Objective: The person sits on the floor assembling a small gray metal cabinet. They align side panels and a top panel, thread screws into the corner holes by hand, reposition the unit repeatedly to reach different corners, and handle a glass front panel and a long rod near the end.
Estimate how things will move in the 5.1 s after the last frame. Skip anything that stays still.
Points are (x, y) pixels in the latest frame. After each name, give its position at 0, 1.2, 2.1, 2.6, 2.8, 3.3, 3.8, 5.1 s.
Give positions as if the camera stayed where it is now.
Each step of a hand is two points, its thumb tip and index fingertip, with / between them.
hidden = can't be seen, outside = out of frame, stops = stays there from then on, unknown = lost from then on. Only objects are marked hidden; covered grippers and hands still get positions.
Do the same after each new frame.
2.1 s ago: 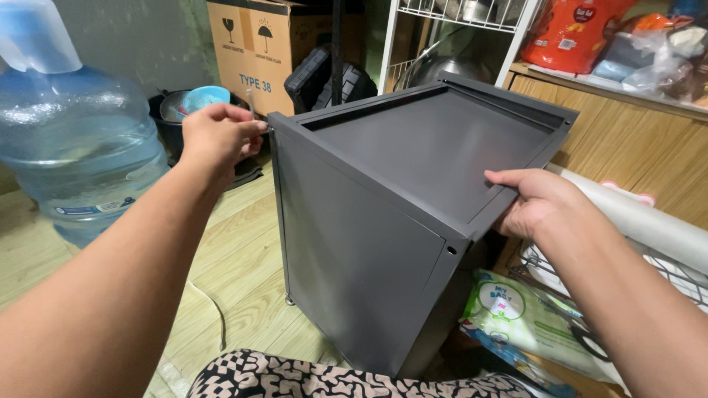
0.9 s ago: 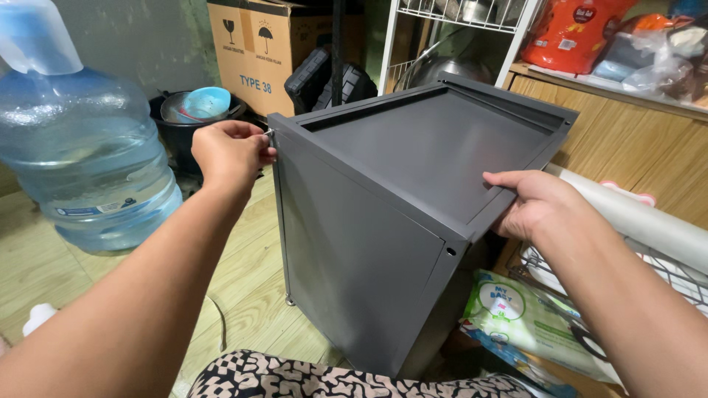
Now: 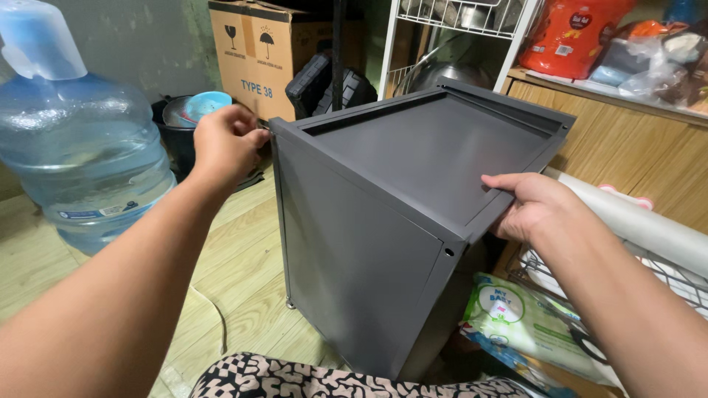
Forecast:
gray metal cabinet frame: (365, 256) (365, 256) (365, 256) (365, 256) (365, 256) (365, 256) (365, 256) (390, 254)
gray metal top panel: (433, 153) (430, 155) (430, 152) (432, 154) (430, 152) (431, 157) (426, 161) (411, 173)
small metal hex key: (263, 125) (267, 140) (263, 140) (250, 121) (249, 111) (263, 127) (239, 130) (258, 155)
left hand: (264, 135)/(256, 132) (270, 141)/(262, 148) (260, 130)/(264, 146) (265, 134)/(258, 139) (267, 130)/(256, 135) (260, 137)/(254, 134) (264, 137)/(255, 139) (299, 143)/(294, 162)
right hand: (486, 176)/(480, 179) (484, 178)/(478, 180) (486, 177)/(478, 180) (486, 179)/(480, 181) (484, 178)/(478, 179) (488, 181)/(481, 183) (467, 214)/(457, 219) (440, 249)/(430, 248)

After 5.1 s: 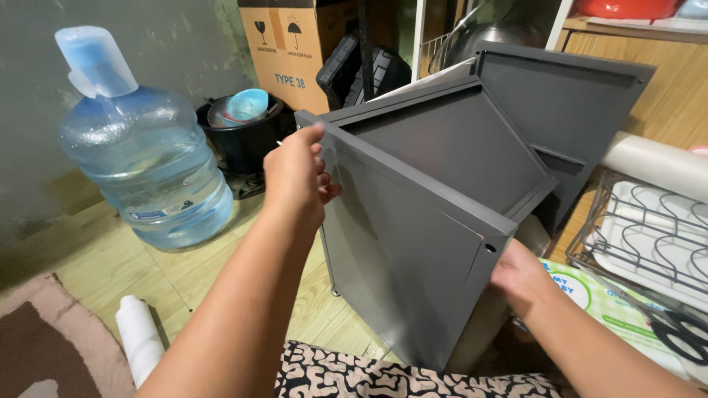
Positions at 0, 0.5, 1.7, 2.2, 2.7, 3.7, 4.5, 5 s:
gray metal cabinet frame: (426, 238) (433, 233) (405, 222) (409, 209) (412, 211) (398, 207) (349, 217) (276, 232)
gray metal top panel: (448, 149) (441, 151) (381, 149) (390, 138) (412, 132) (396, 127) (342, 130) (277, 148)
small metal hex key: (280, 144) hidden (205, 103) (213, 94) (387, 92) (443, 164) (354, 184) (246, 201)
left hand: (320, 127)/(318, 148) (373, 152)/(305, 149) (246, 128)/(228, 116) (253, 119)/(244, 113) (370, 110)/(373, 103) (440, 191)/(426, 173) (345, 204)/(354, 184) (228, 218)/(247, 197)
right hand: (484, 230)/(472, 229) (464, 232)/(458, 232) (363, 209)/(357, 207) (372, 189)/(367, 186) (384, 183)/(381, 187) (562, 192)/(558, 196) (523, 215)/(533, 207) (420, 279)/(431, 271)

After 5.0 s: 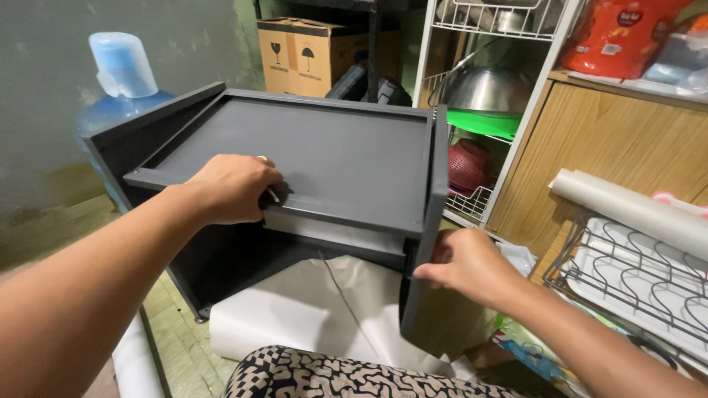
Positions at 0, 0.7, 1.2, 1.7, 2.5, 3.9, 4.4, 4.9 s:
gray metal cabinet frame: (293, 227) (291, 223) (292, 230) (291, 228) (307, 219) stops
gray metal top panel: (304, 153) (297, 156) (277, 146) (272, 145) (291, 144) (298, 149) stops
small metal hex key: (273, 196) (262, 193) (265, 189) (268, 185) (511, 146) hidden hidden hidden
left hand: (257, 208)/(274, 192) (241, 206)/(251, 194) (251, 196)/(254, 190) (244, 200)/(257, 192) (260, 195)/(267, 196) (307, 180)/(290, 174) (308, 183)/(282, 182) (307, 185)/(291, 181)
right hand: (418, 273)/(427, 268) (470, 161)/(468, 165) (274, 192)/(270, 183) (278, 185)/(280, 183) (515, 149)/(510, 150) outside outside outside

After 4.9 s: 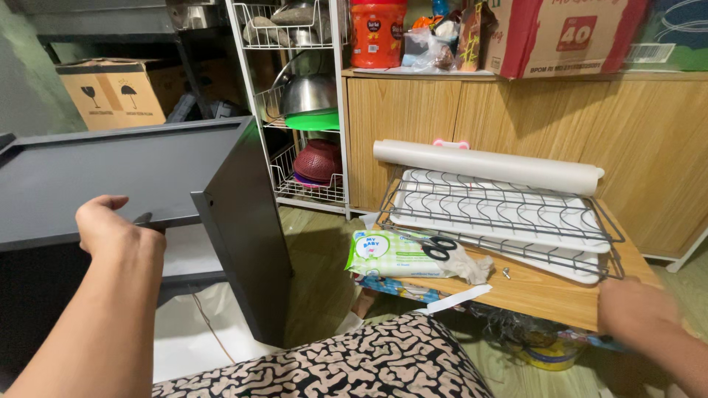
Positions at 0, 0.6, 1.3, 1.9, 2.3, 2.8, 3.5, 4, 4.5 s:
gray metal top panel: (105, 177) (113, 180) (114, 179) (96, 180) (105, 173) (119, 174) (115, 174) (115, 174) (124, 180)
small silver screw: hidden hidden hidden (380, 162) (296, 135) (284, 130) (285, 128) (280, 127) hidden
left hand: (124, 203)/(113, 207) (128, 203)/(119, 204) (127, 204)/(124, 205) (145, 210)/(146, 212) (135, 194)/(151, 198) (148, 205)/(154, 210) (149, 202)/(157, 206) (147, 201)/(157, 205) (156, 215)/(163, 217)
right hand: (615, 312)/(615, 307) (623, 306)/(626, 307) (616, 308)/(616, 306) (385, 157)/(389, 157) (302, 132)/(304, 131) (290, 130)/(293, 128) (293, 128)/(294, 127) (288, 128)/(290, 124) (279, 125)/(284, 122)

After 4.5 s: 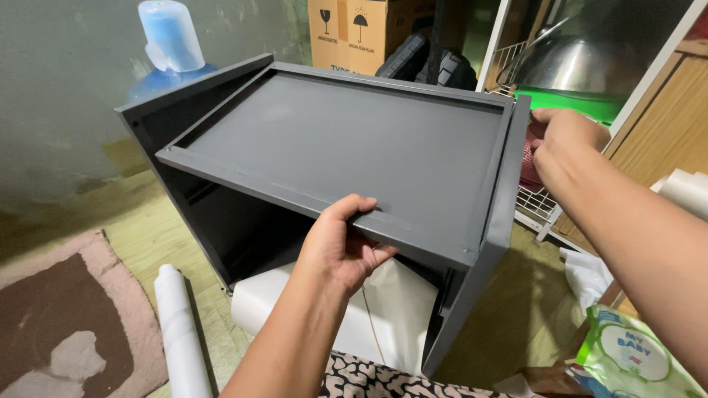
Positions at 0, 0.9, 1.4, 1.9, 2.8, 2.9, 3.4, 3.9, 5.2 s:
small metal hex key: hidden hidden hidden (571, 108) (583, 102) (584, 101) (570, 107) (565, 110) (559, 111)
right hand: (541, 113)/(551, 111) (548, 111)/(547, 113) (541, 115)/(540, 114) (531, 112)/(534, 117) (538, 106)/(539, 114) (534, 104)/(536, 110) (535, 105)/(533, 119) stops

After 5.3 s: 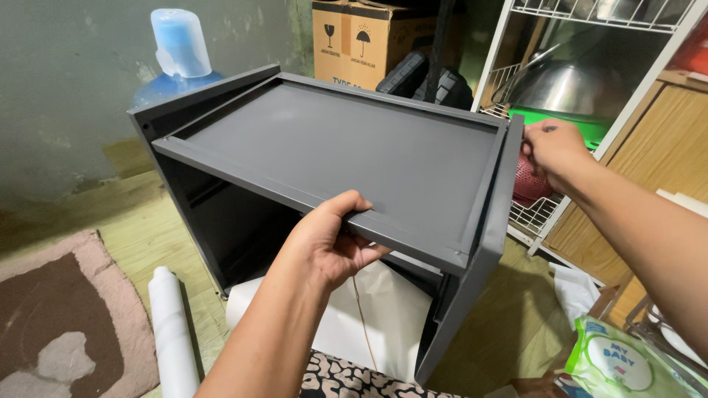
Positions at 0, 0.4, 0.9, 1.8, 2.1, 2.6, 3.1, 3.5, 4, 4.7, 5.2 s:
small metal hex key: (549, 129) (554, 129) (551, 123) (546, 129) (541, 142) (533, 155) (529, 150) (529, 136) (532, 136) (548, 116) (530, 134)
right hand: (526, 127)/(524, 138) (529, 127)/(527, 136) (529, 129)/(527, 138) (550, 125)/(544, 130) (540, 134)/(534, 134) (532, 142)/(528, 141) (532, 138)/(528, 141) (534, 138)/(534, 138) (538, 137)/(528, 132) (532, 129)/(533, 131) (535, 129)/(535, 129)

